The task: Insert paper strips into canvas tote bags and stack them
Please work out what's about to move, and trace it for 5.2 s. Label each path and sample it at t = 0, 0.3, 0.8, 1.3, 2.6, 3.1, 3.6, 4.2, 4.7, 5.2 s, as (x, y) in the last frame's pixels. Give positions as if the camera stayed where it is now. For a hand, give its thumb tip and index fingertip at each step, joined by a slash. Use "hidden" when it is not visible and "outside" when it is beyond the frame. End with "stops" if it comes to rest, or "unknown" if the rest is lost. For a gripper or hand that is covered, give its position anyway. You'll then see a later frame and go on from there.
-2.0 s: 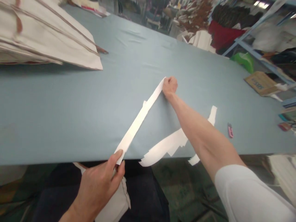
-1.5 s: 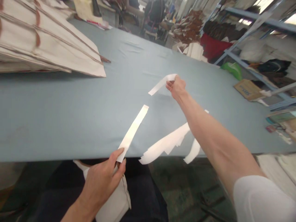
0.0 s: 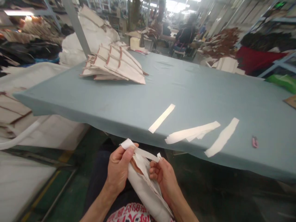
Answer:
white paper strip: (142, 153) (129, 155) (131, 154) (135, 173) (137, 168) (136, 169) (138, 168) (139, 165) (142, 185) (133, 169)
cream canvas tote bag with brown lining: (146, 188) (143, 194) (137, 192) (138, 199) (131, 187) (129, 186) (124, 184) (126, 185) (128, 182) (127, 182)
left hand: (135, 146)/(137, 147) (135, 160)/(138, 157) (134, 167)/(134, 170) (129, 181)/(123, 190) (130, 164)/(124, 181) (127, 165)/(122, 182) (127, 164)/(126, 181) (132, 171)/(135, 177) (134, 177)/(140, 180) (125, 165)/(128, 173)
right hand: (157, 156)/(154, 163) (154, 156)/(151, 156) (134, 153)/(131, 156) (139, 172)/(135, 178) (137, 168)/(142, 175) (134, 168)/(140, 175) (135, 167)/(141, 173) (137, 168)/(144, 176) (139, 170)/(144, 177) (131, 172)/(133, 166)

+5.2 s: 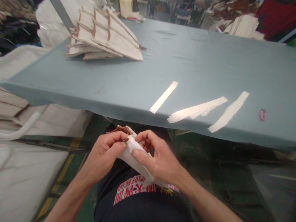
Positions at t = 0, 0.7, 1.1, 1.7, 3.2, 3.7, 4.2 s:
white paper strip: (134, 147) (130, 155) (130, 168) (134, 178) (136, 181) (140, 181) (139, 183)
cream canvas tote bag with brown lining: (132, 159) (125, 159) (120, 155) (126, 166) (126, 169) (129, 168) (125, 172)
left hand: (125, 144)/(129, 151) (119, 138)/(120, 147) (118, 135)/(118, 146) (128, 144)/(124, 161) (113, 156)/(131, 157) (122, 152)/(127, 150) unknown
right hand: (132, 150)/(134, 145) (139, 168)/(139, 170) (159, 193)/(158, 190) (123, 130)/(124, 142) (125, 154)/(141, 155) (126, 154)/(143, 159) (132, 151)/(140, 159)

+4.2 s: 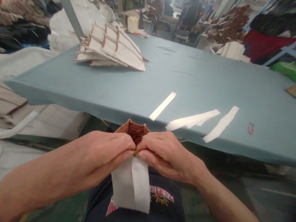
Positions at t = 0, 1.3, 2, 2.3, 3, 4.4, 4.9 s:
white paper strip: (141, 184) (141, 194) (120, 198) hidden hidden hidden hidden
cream canvas tote bag with brown lining: (129, 173) (131, 179) (135, 172) (121, 175) (130, 184) (135, 174) (127, 179)
right hand: (136, 153)/(142, 162) (135, 155)/(146, 161) (144, 142)/(144, 142) (152, 147)/(152, 152) (146, 150)/(148, 151) (137, 143)/(141, 144) (135, 141)/(137, 149)

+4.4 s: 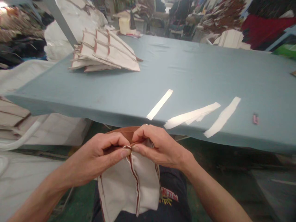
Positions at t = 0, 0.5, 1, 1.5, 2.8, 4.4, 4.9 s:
cream canvas tote bag with brown lining: (129, 178) (121, 183) (121, 184) (129, 176) (134, 170) (95, 141) hidden
left hand: (130, 150)/(125, 158) (124, 152)/(120, 162) (121, 151)/(113, 161) (125, 143)/(120, 154) (115, 153)/(127, 156) (106, 174)/(103, 187) unknown
right hand: (131, 146)/(135, 147) (127, 144)/(132, 152) (128, 143)/(128, 148) (129, 143)/(133, 144) (127, 152)/(130, 157) unknown

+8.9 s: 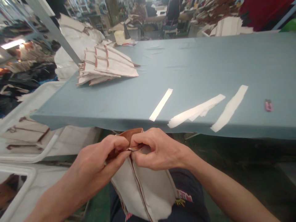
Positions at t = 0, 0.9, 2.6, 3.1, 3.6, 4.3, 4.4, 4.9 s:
cream canvas tote bag with brown lining: (142, 182) (146, 176) (125, 146) (134, 178) (123, 172) (137, 167) (139, 165) (152, 151)
left hand: (123, 148)/(125, 154) (124, 153)/(137, 152) (129, 160)/(123, 169) (118, 152)/(108, 171) (94, 150)/(93, 168) (131, 133)/(115, 145) (134, 133)/(118, 145) (136, 141)/(132, 147)

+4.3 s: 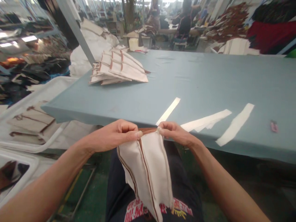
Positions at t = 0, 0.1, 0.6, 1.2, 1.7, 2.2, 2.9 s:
cream canvas tote bag with brown lining: (147, 170) (149, 168) (162, 155) (166, 170) (162, 175) (161, 176) (143, 156)
left hand: (147, 136)/(129, 145) (149, 136)/(131, 145) (146, 144)/(140, 150) (158, 151)/(154, 162) (158, 157)/(146, 164) (153, 151)/(142, 162) (140, 146)/(141, 160)
right hand: (158, 132)/(161, 135) (161, 131)/(164, 134) (167, 144)/(168, 146) (161, 155)/(164, 155) (154, 154)/(164, 156) (153, 152)/(159, 156) (146, 153)/(147, 154)

